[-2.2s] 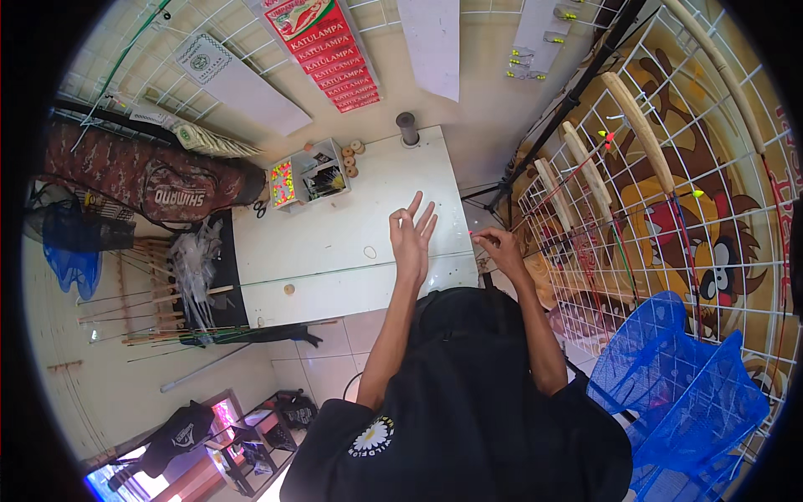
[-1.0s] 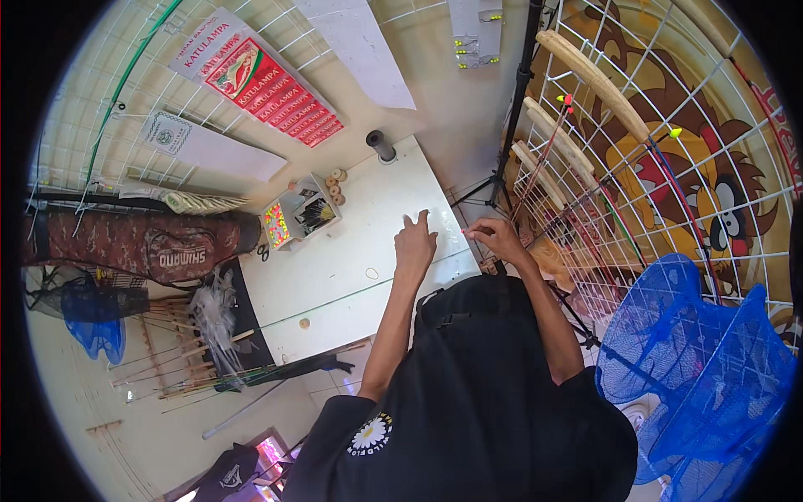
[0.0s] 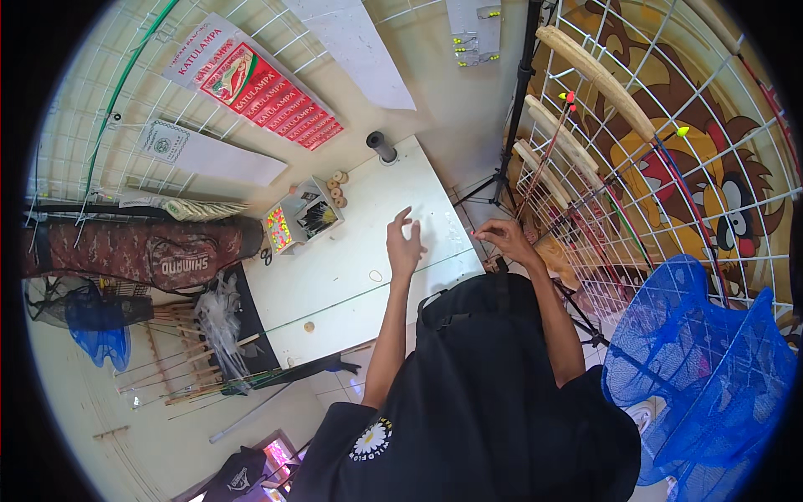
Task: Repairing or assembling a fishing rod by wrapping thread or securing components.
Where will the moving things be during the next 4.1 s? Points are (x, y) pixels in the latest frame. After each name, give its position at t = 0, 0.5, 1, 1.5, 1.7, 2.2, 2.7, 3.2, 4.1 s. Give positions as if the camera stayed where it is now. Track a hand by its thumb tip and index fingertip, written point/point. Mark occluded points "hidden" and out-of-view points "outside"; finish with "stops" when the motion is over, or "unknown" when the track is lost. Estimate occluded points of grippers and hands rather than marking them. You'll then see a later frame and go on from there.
small red fishing float on thin line: (474, 235) (473, 235) (472, 232) (476, 225) (474, 229) (476, 227) (465, 255) (466, 251) (464, 249)
left hand: (418, 226)/(412, 212) (472, 239)/(472, 233) (462, 239)/(458, 235) (438, 212)/(440, 219) (443, 203)/(447, 209) (479, 223)/(471, 226) (477, 218)/(477, 227) (467, 210)/(471, 212) (478, 236)/(477, 220)

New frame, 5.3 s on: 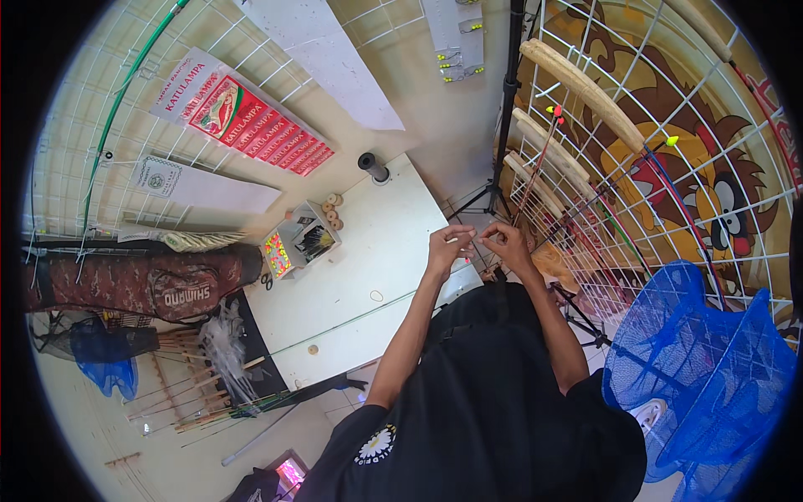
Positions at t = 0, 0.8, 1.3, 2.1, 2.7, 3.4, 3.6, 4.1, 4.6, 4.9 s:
small red fishing float on thin line: (468, 259) (484, 236) (481, 239) (485, 234) (465, 247) (479, 251) (478, 251) (483, 243) (488, 239) (494, 232)
left hand: (472, 233)/(473, 231) (451, 220)/(448, 215) (416, 221)/(412, 218) (404, 230)/(399, 226) (458, 250)/(460, 245) (435, 286)/(428, 277) (439, 283)/(434, 277) (439, 280)/(434, 273) (453, 277)/(451, 270) (449, 274)/(448, 272)
right hand: (482, 242)/(484, 236) (483, 239)/(484, 236) (486, 236)/(486, 237) (487, 235)/(486, 236) (467, 256)/(463, 252) (477, 245)/(479, 244) (476, 250)/(478, 249) (479, 244)/(482, 244) (486, 240)/(487, 240) (495, 234)/(495, 233)

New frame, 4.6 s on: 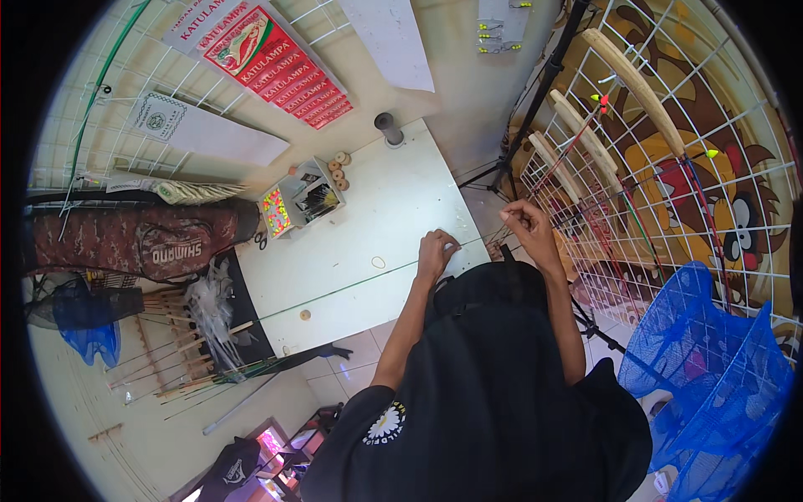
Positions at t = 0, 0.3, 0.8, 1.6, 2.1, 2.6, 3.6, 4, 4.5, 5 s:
small red fishing float on thin line: (506, 215) (513, 209) (525, 206) (479, 220) (485, 229) (480, 232) (454, 210) (413, 211) (409, 234) (397, 234)
left hand: (458, 250)/(456, 243) (454, 246)/(453, 245) (417, 249)/(417, 249) (400, 261)/(399, 257) (418, 266)/(414, 259) (417, 264)/(415, 263) (395, 254)/(377, 215) (423, 253)/(411, 207) (410, 245)/(407, 237) (405, 238)/(398, 231)
right hand: (504, 216)/(505, 216) (513, 211)/(513, 210) (525, 206)/(525, 206) (487, 228)/(477, 217) (488, 231)/(490, 227) (479, 243)/(481, 241) (463, 228)/(462, 221) (430, 231)/(432, 225) (419, 235)/(424, 226) (399, 246)/(402, 238)

